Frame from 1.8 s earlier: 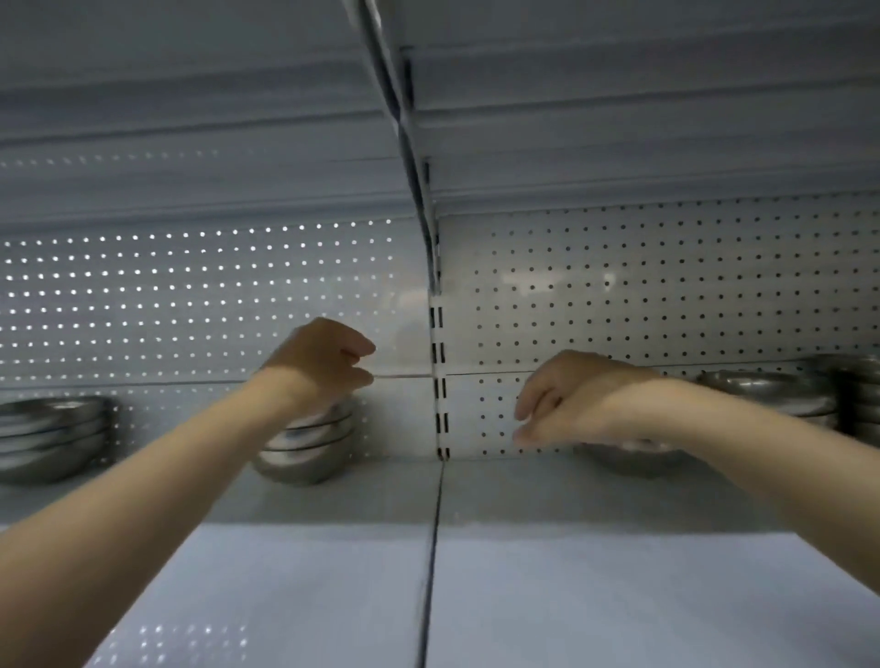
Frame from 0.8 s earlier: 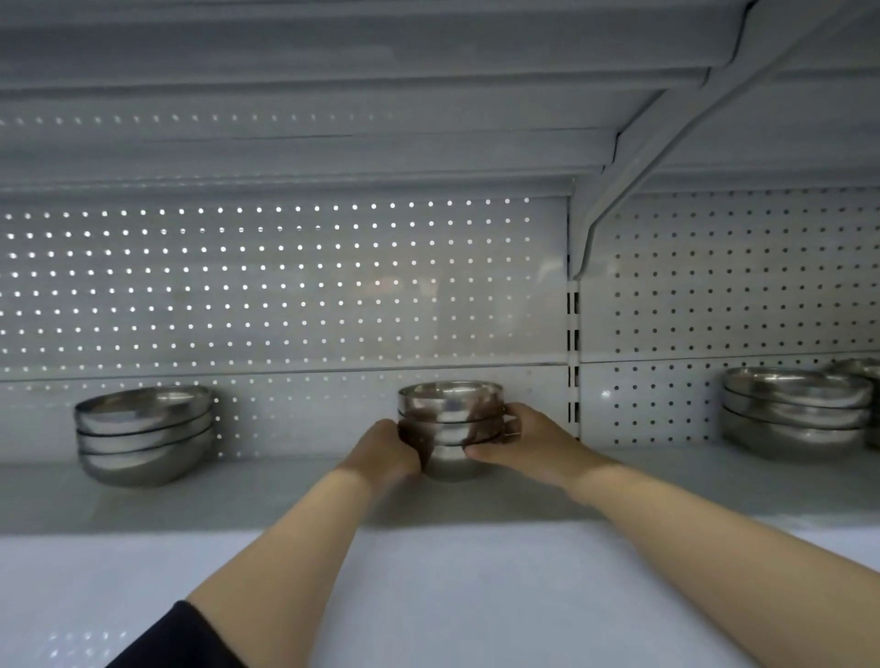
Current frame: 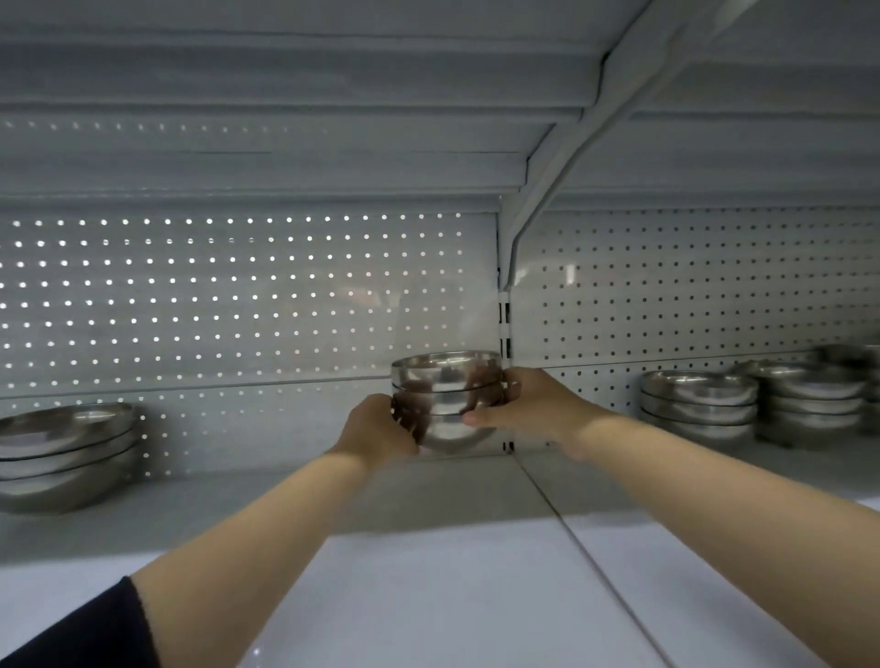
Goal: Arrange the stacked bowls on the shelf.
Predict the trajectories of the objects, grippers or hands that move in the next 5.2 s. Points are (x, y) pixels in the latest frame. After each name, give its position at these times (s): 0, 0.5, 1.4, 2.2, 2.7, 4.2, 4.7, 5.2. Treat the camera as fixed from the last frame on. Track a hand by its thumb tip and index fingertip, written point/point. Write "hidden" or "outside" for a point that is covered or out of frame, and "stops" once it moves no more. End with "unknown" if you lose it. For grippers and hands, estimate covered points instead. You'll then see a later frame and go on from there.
stack of three steel bowls: (447, 399) (578, 399) (588, 423) (592, 413) stops
stack of three steel bowls: (63, 456) (63, 456) (63, 456) (63, 456) (61, 455) (419, 395) (467, 432) (465, 430)
left hand: (412, 446)/(408, 432) (547, 440)/(532, 420) (549, 443)/(536, 432) (38, 412)/(7, 355) (12, 466)/(40, 462) (380, 417)/(378, 427) (418, 458)/(433, 468) (408, 473)/(437, 450)
right hand: (463, 421)/(470, 403) (606, 421)/(607, 399) (611, 429)/(617, 418) (119, 413)/(166, 370) (33, 479)/(108, 433) (414, 429)/(424, 409) (469, 457)/(483, 438) (469, 450)/(477, 432)

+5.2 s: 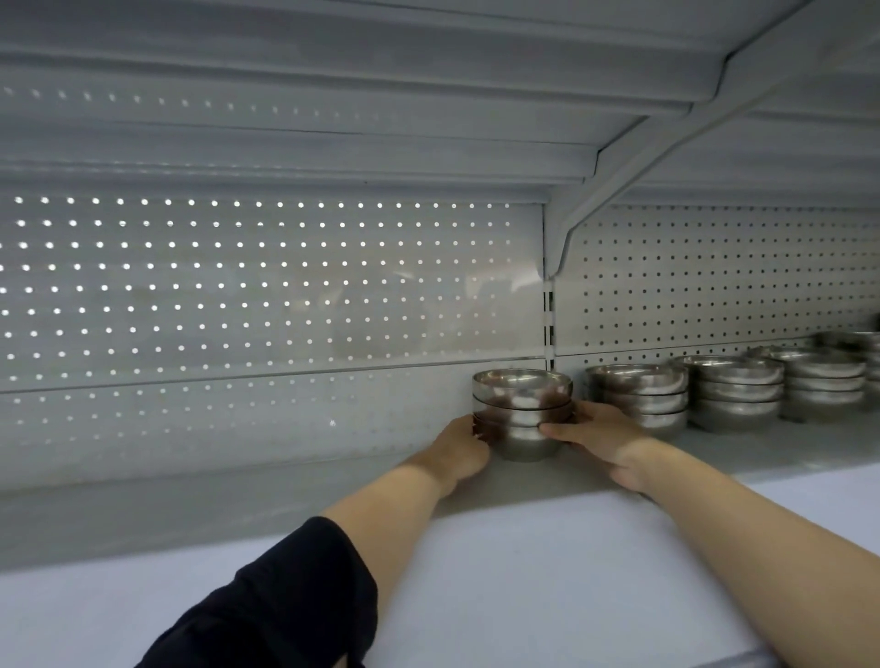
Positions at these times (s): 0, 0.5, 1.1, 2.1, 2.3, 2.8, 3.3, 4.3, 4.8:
stack of three steel bowls: hidden hidden hidden outside outside outside (317, 415) (370, 429) (370, 428)
left hand: (472, 456)/(493, 434) (402, 452)/(420, 424) outside outside outside outside (323, 423)/(320, 422) (339, 445)/(339, 434) (342, 442)/(337, 432)
right hand: (534, 431)/(540, 414) (535, 421)/(558, 426) outside outside outside outside (360, 444)/(371, 394) (403, 461)/(410, 415) (396, 460)/(412, 410)

